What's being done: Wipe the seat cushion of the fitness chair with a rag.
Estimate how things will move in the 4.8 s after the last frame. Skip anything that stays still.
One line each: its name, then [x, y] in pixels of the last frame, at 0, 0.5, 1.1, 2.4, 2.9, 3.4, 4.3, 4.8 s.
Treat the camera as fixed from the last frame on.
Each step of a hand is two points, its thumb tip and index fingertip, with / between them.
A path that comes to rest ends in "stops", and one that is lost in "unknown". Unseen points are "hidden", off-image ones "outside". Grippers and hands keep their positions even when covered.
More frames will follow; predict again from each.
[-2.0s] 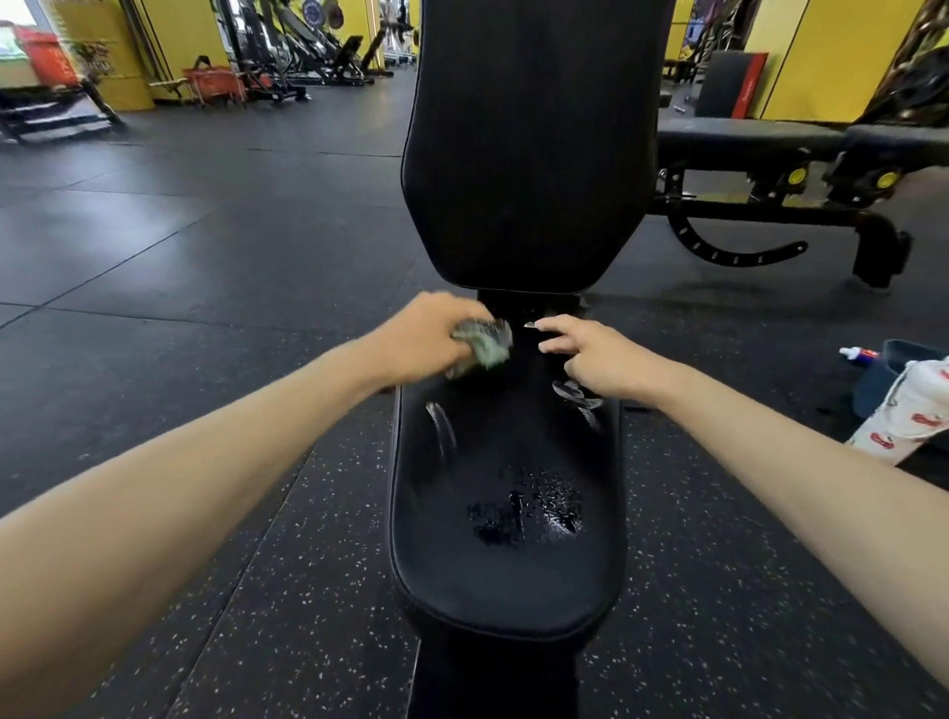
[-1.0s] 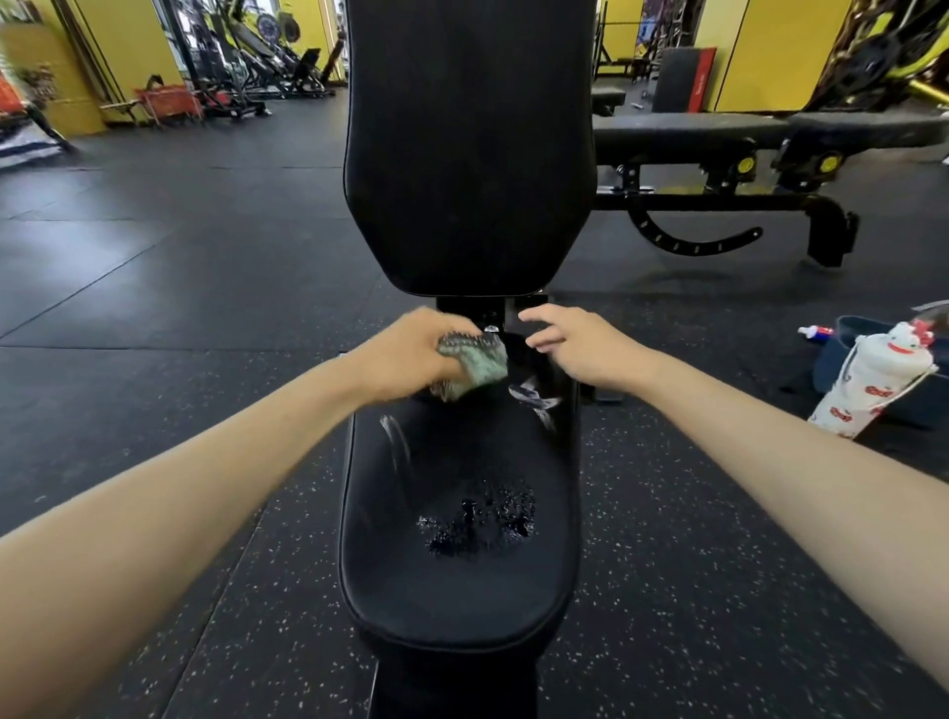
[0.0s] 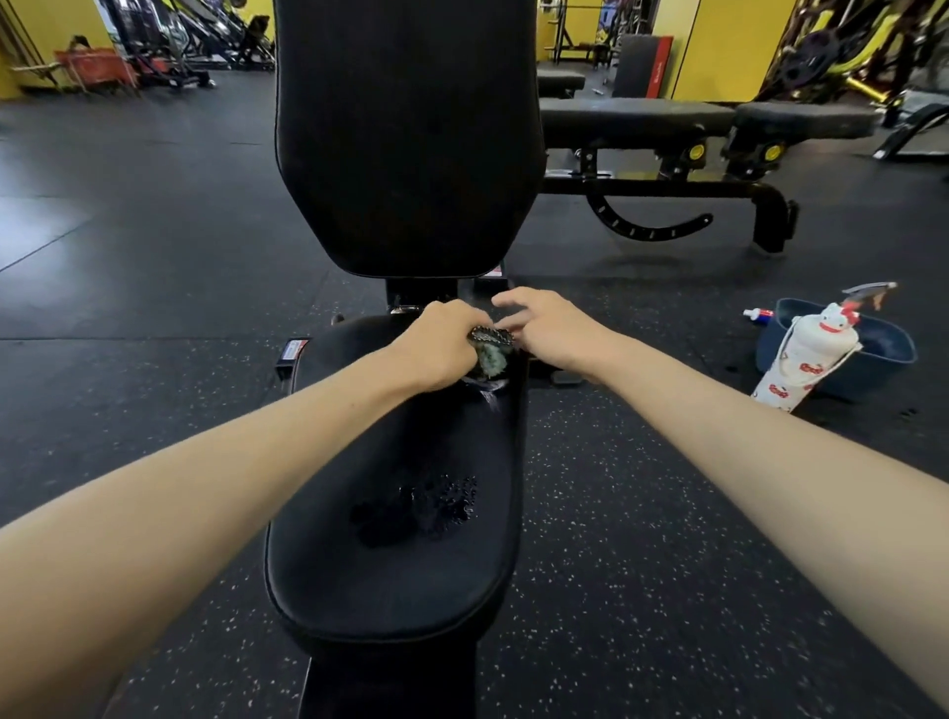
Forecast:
green and gray rag: [491, 351] [490, 351] [510, 362] [475, 392] [450, 382] [400, 363] [358, 330] [354, 381]
left hand: [458, 345]/[494, 338] [462, 346]/[497, 340] [477, 364]/[523, 352] [445, 402]/[490, 392] [424, 389]/[463, 377] [380, 376]/[410, 361] [349, 351]/[367, 334] [337, 400]/[367, 381]
right hand: [527, 333]/[493, 301] [542, 328]/[506, 301] [537, 330]/[509, 302] [509, 343]/[482, 310] [480, 350]/[448, 319] [481, 354]/[435, 325] [469, 349]/[415, 327] [447, 360]/[392, 346]

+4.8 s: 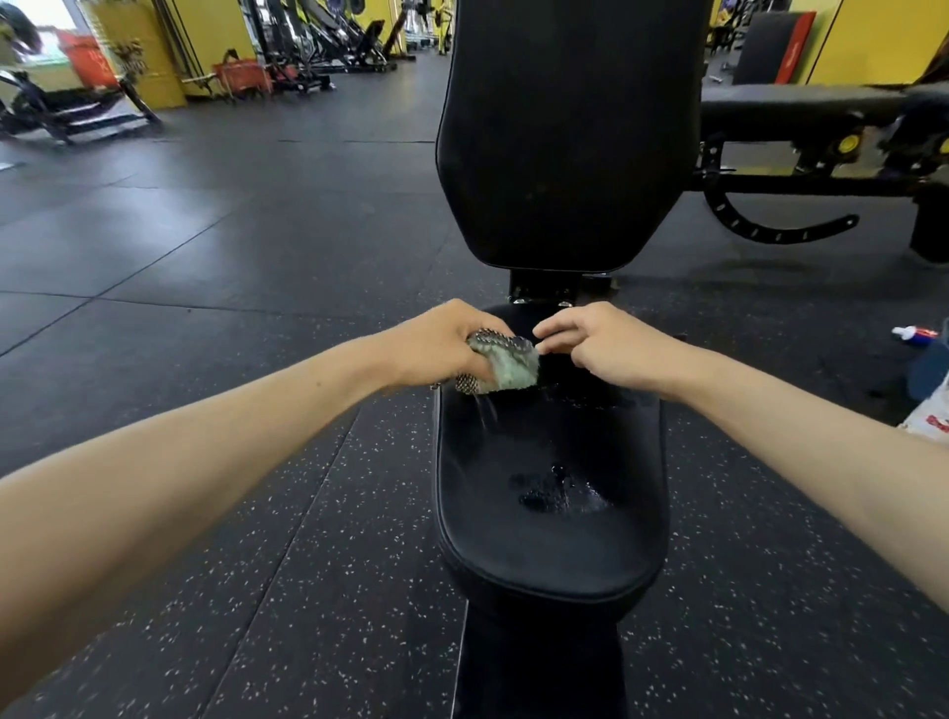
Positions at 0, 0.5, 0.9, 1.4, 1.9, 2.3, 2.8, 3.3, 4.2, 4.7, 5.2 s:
green and gray rag: [503, 363] [458, 335] [446, 332] [504, 325] [577, 362] [562, 363] [574, 368] [571, 348] [605, 347] [626, 374] [616, 401]
left hand: [487, 379]/[514, 364] [428, 342]/[462, 331] [434, 347]/[434, 348] [485, 332]/[475, 342] [558, 365]/[544, 370] [528, 361]/[530, 358] [536, 365]/[536, 367] [545, 354]/[543, 355] [585, 354]/[625, 338] [597, 380]/[653, 375] [586, 406]/[649, 405]
right hand: [588, 352]/[532, 335] [592, 359]/[540, 358] [590, 350]/[539, 348] [578, 347]/[539, 338] [608, 327]/[561, 320] [614, 344]/[572, 334] [630, 338]/[592, 325] [672, 331]/[626, 320] [649, 311]/[633, 336] [668, 267]/[629, 314] [660, 275]/[627, 328]

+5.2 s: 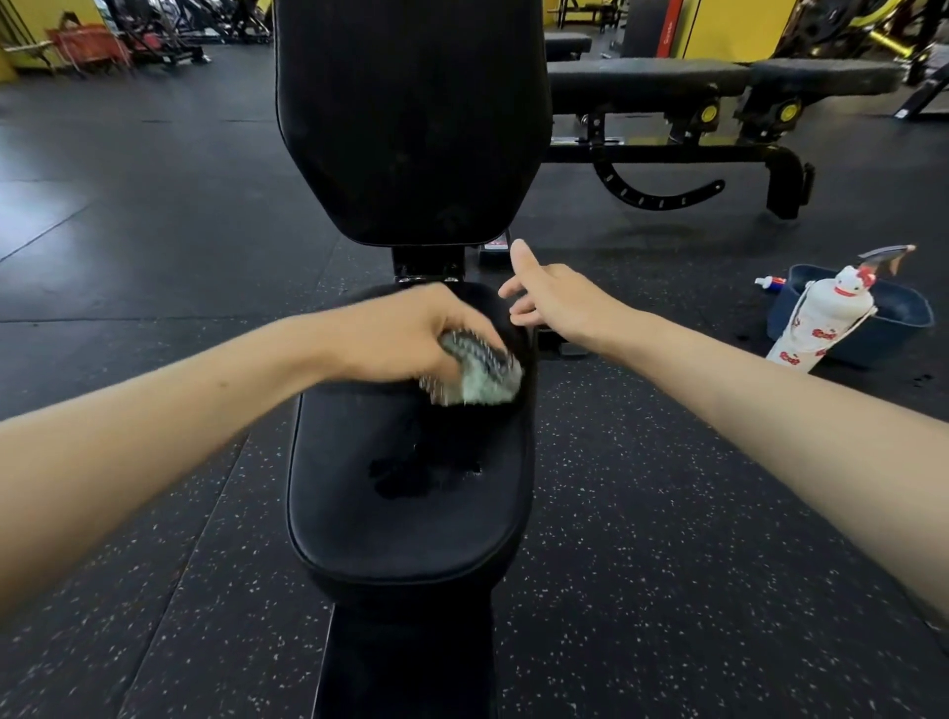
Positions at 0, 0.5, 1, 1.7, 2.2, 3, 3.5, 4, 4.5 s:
green and gray rag: [477, 371] [493, 390] [439, 409] [350, 323] [344, 378] [330, 386] [340, 370] [383, 341] [413, 357]
left hand: [449, 379]/[508, 371] [459, 396]/[524, 395] [404, 416]/[473, 409] [324, 339]/[377, 316] [309, 393]/[369, 373] [282, 396]/[329, 380] [303, 384]/[320, 380] [366, 353]/[362, 360] [406, 371]/[414, 362]
right hand: [513, 239]/[497, 296] [494, 269]/[508, 307] [484, 355]/[449, 341] [484, 331]/[441, 336] [460, 343]/[424, 346] [467, 342]/[425, 341] [467, 340]/[424, 343] [475, 344]/[431, 348] [494, 339]/[443, 338]

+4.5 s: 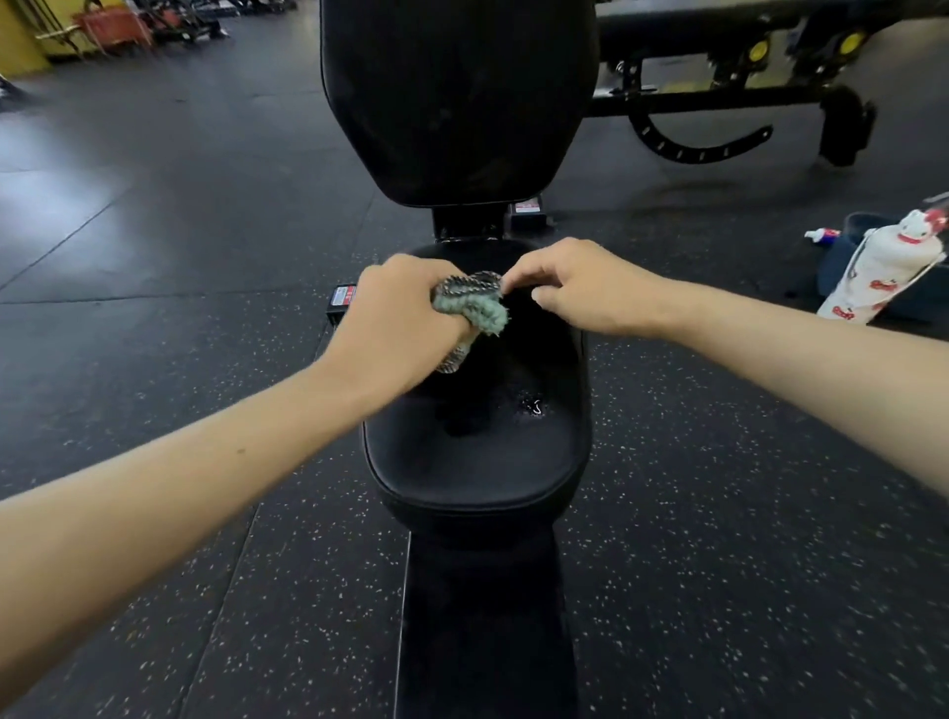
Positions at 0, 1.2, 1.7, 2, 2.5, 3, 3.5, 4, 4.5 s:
green and gray rag: [472, 307] [565, 343] [523, 345] [541, 412] [473, 377] [413, 373] [390, 388] [424, 382] [440, 441]
left hand: [466, 321]/[473, 312] [531, 339]/[583, 332] [499, 360]/[559, 337] [508, 421]/[576, 408] [450, 386]/[502, 360] [382, 389]/[432, 354] [353, 402]/[402, 362] [402, 403]/[455, 356] [419, 457]/[480, 425]
right hand: [546, 291]/[494, 292] [554, 294]/[525, 298] [549, 305]/[514, 316] [541, 303]/[508, 309] [514, 298]/[495, 302] [459, 317]/[440, 311] [447, 308]/[431, 320] [438, 337]/[430, 330] [438, 381]/[421, 324]

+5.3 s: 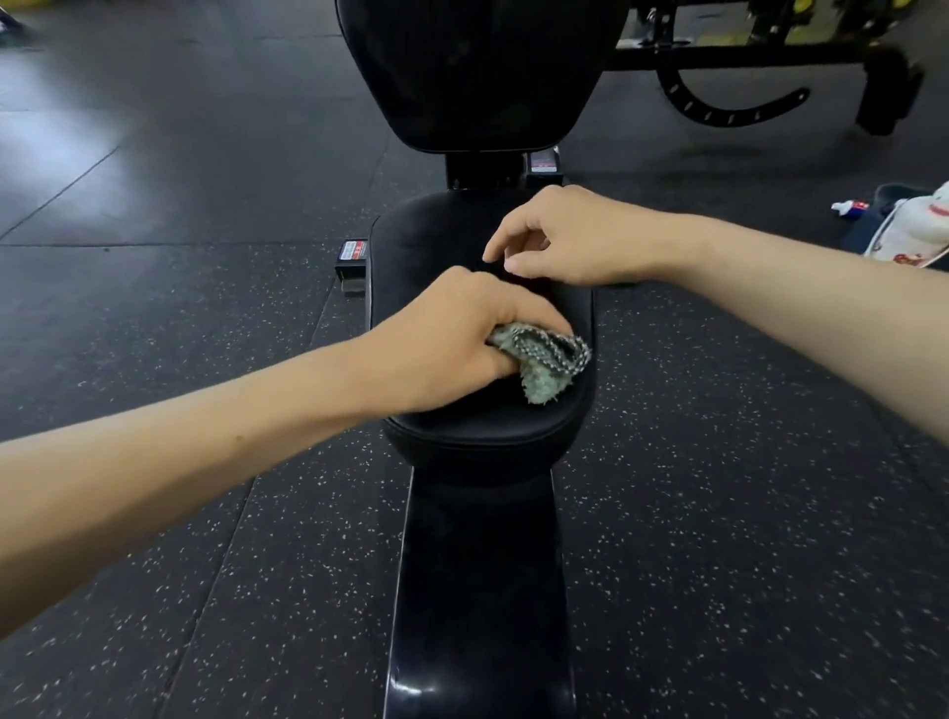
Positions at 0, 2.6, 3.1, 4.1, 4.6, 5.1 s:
green and gray rag: [541, 360] [342, 317] [364, 250] [467, 260] [496, 266] [524, 262]
left hand: [518, 359]/[573, 337] [339, 323]/[377, 329] [345, 268]/[391, 236] [433, 264]/[454, 258] [466, 268]/[508, 253] [489, 271]/[529, 262]
right hand: [503, 266]/[481, 265] [473, 256]/[448, 261] [514, 210]/[482, 212] [544, 215]/[501, 200] [550, 173]/[531, 195] [619, 96]/[556, 170]

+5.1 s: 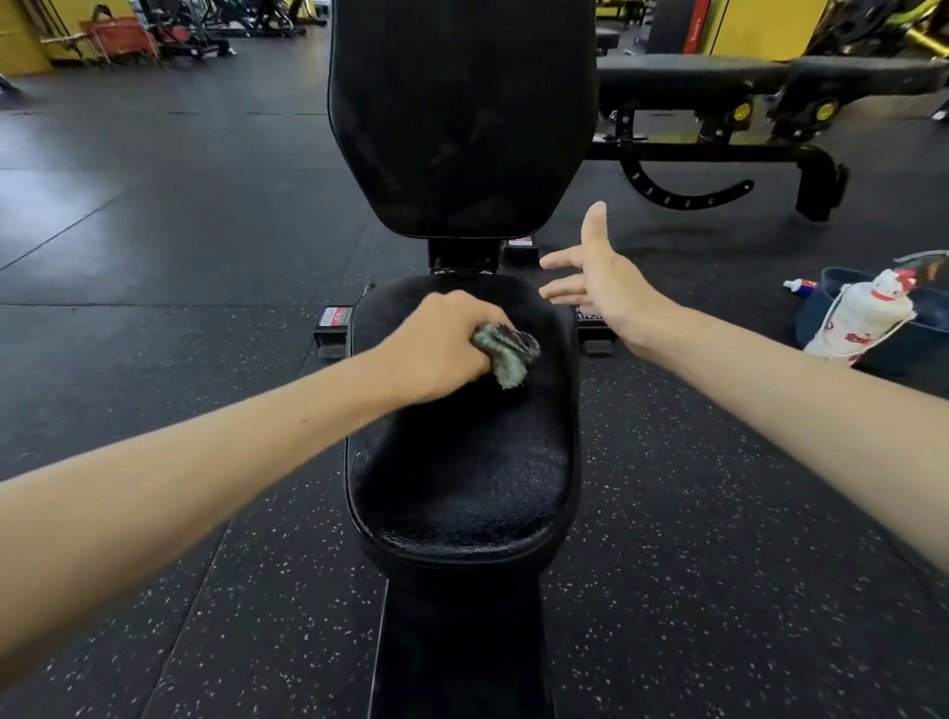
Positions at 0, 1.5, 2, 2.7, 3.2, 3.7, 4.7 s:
green and gray rag: [506, 353] [491, 268] [526, 312] [421, 312] [466, 343] [477, 374] [430, 433]
left hand: [472, 361]/[511, 353] [486, 289]/[490, 281] [503, 332]/[533, 323] [408, 339]/[422, 323] [457, 372]/[480, 344] [458, 403]/[485, 371] [412, 458]/[464, 430]
right hand: [594, 205]/[536, 263] [648, 199]/[579, 256] [614, 208]/[560, 268] [527, 313]/[495, 308] [522, 313]/[483, 309] [514, 314]/[476, 312] [470, 325]/[438, 326]

